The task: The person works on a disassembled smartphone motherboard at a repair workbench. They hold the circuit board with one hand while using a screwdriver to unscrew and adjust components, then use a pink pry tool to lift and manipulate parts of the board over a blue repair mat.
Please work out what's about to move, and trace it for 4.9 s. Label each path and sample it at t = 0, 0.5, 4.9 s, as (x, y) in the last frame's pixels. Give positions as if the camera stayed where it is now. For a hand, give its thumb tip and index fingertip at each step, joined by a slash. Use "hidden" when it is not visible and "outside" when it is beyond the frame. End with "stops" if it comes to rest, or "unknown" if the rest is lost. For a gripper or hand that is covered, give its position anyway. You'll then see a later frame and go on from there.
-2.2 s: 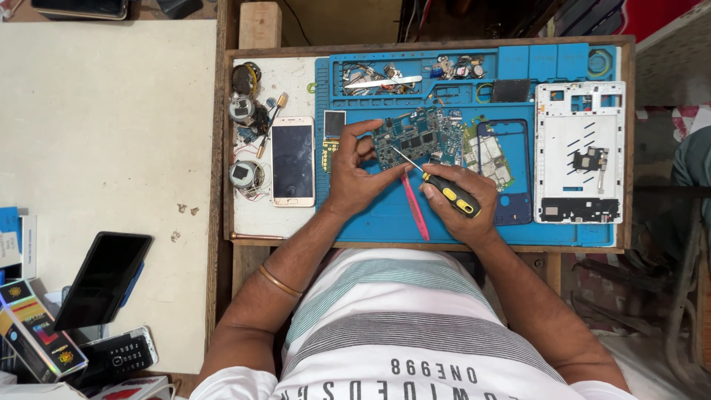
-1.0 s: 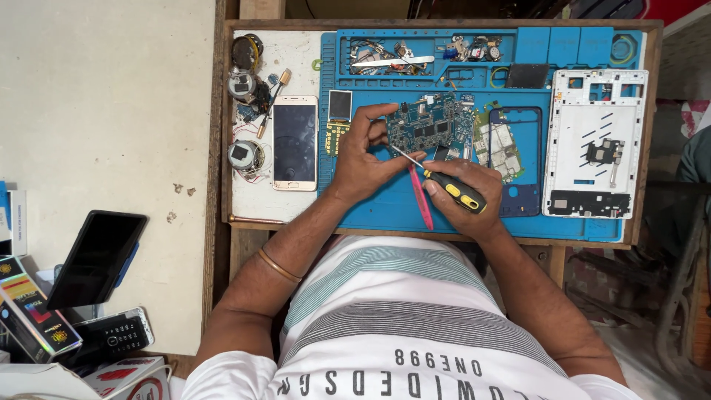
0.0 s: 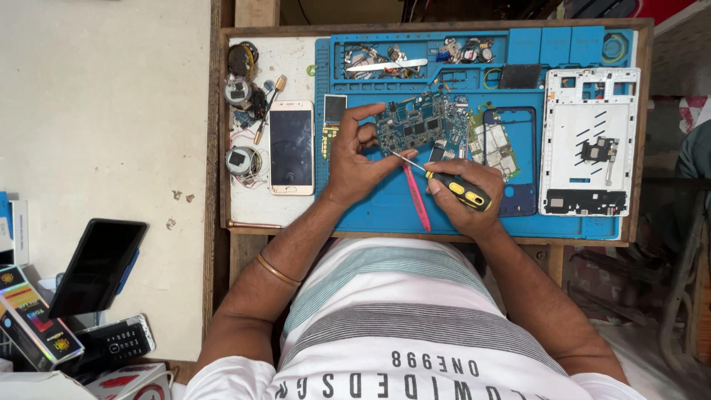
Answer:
blue-green circuit board: (412, 123) (414, 131) (426, 135)
yellow and black screwdriver: (443, 180) (478, 148) (470, 147)
right hand: (436, 182)/(431, 166) (463, 150)/(469, 124) (453, 148)/(453, 129)

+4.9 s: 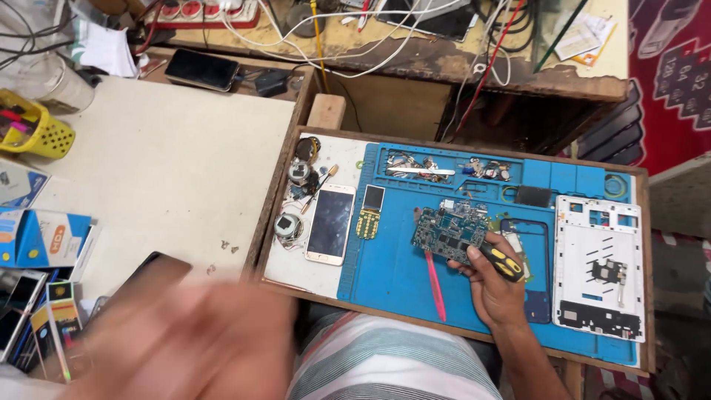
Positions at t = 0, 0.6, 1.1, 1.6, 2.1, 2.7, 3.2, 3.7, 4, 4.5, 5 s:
blue-green circuit board: (449, 236) (442, 241) (434, 243) (434, 242) (422, 227) (426, 234) (428, 235) (429, 233) (422, 231) (428, 236) (431, 240)
yellow and black screwdriver: (489, 253) (487, 254) (477, 254) (478, 251) (489, 266) (450, 277) (448, 277) (445, 277) (456, 273) (446, 278) (442, 279)
left hand: outside (426, 275)/(414, 205) (426, 273)/(418, 214) (426, 272)/(418, 213) (422, 255)/(404, 202) (425, 262)/(408, 210) (424, 259)/(409, 212) (425, 261)/(410, 213) (424, 260)/(402, 210) (424, 263)/(408, 214) (423, 267)/(411, 221)
right hand: (473, 251)/(474, 234) (469, 252)/(471, 237) (461, 254)/(466, 237) (462, 253)/(463, 237) (475, 266)/(481, 241) (439, 279)/(441, 258) (434, 279)/(435, 257) (433, 282)/(432, 259) (444, 276)/(446, 255) (434, 283)/(436, 260) (431, 285)/(431, 261)

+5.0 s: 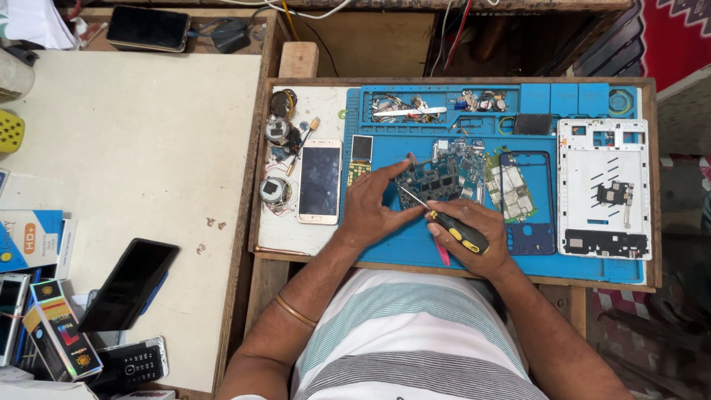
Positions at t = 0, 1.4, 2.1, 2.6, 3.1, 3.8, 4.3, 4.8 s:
blue-green circuit board: (429, 182) (424, 180) (420, 174) (423, 174) (436, 190) (447, 183) (445, 184) (446, 170)
yellow and black screwdriver: (443, 220) (450, 216) (456, 211) (495, 179) (483, 192) (493, 186) (488, 185) (485, 188)
left hand: (423, 211)/(406, 164) (425, 208)/(401, 160) (423, 203)/(396, 156) (423, 208)/(397, 153) (431, 222)/(415, 164) (427, 218)/(419, 159) (425, 218)/(419, 160) (414, 191)/(410, 156)
right hand: (433, 228)/(430, 203) (438, 222)/(439, 198) (444, 218)/(446, 195) (480, 185)/(483, 163) (466, 191)/(461, 174) (477, 185)/(475, 168) (474, 184)/(471, 168) (465, 189)/(464, 180)

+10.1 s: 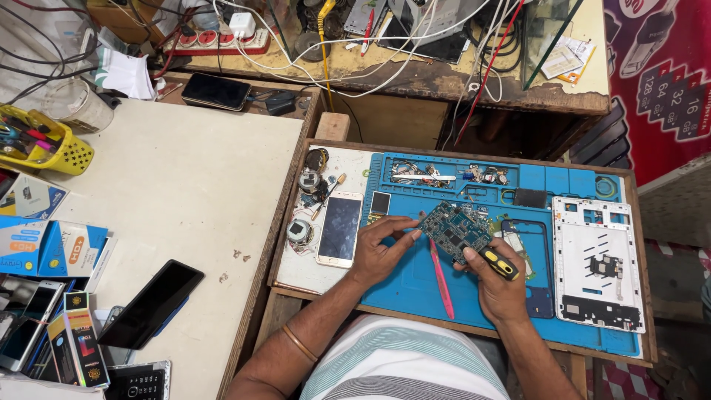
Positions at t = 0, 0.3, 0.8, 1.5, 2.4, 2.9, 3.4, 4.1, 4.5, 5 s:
blue-green circuit board: (454, 232) (454, 231) (454, 232) (454, 234) (451, 235) (448, 244) (445, 250) (402, 207) stops
yellow and black screwdriver: (488, 254) (488, 253) (487, 255) (487, 255) (485, 255) (490, 259) (481, 258) (455, 241) stops
pink toothbrush: (441, 279) (441, 279) (441, 279) (441, 279) (441, 279) (441, 279) (441, 279) (441, 279) (435, 246) (434, 246)
left hand: (417, 236)/(418, 224) (417, 236)/(418, 223) (418, 238)/(422, 218) (418, 239)/(422, 223) (423, 243)/(423, 219) (433, 270)/(420, 210) (437, 277)/(423, 220) (409, 233)/(378, 193) stops
right hand: (469, 252)/(469, 245) (468, 251)/(468, 244) (469, 253)/(468, 246) (469, 254)/(469, 246) (466, 256)/(466, 251) (474, 258)/(475, 247) (469, 262)/(471, 248) (423, 286)/(441, 263) (439, 274)/(449, 258) (443, 274)/(450, 268)

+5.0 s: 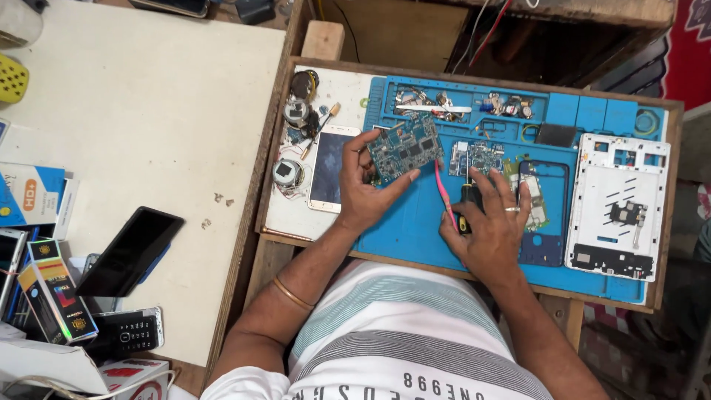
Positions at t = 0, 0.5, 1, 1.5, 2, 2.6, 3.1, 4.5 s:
blue-green circuit board: (404, 148) (407, 147) (428, 167) (395, 144) (373, 135) (378, 136) (406, 148) (421, 158)
yellow and black screwdriver: (467, 191) (467, 191) (467, 191) (446, 207) (454, 205) (457, 211) (425, 202) (425, 202)
pink toothbrush: (443, 192) (463, 177) (435, 194) (428, 214) (414, 219) (434, 204) (492, 165) (438, 183)
left hand: (412, 175)/(379, 132) (415, 177)/(382, 133) (426, 197)/(407, 151) (403, 167)/(371, 128) (385, 154)/(348, 122) (391, 155)/(351, 114) (416, 178)/(388, 123) (423, 188)/(407, 133)
right hand: (446, 217)/(454, 211) (474, 201)/(473, 188) (454, 211)/(453, 196) (443, 227)/(447, 210) (427, 235)/(428, 217) (442, 218)/(452, 193) (481, 195)/(490, 170) (453, 206)/(452, 186)

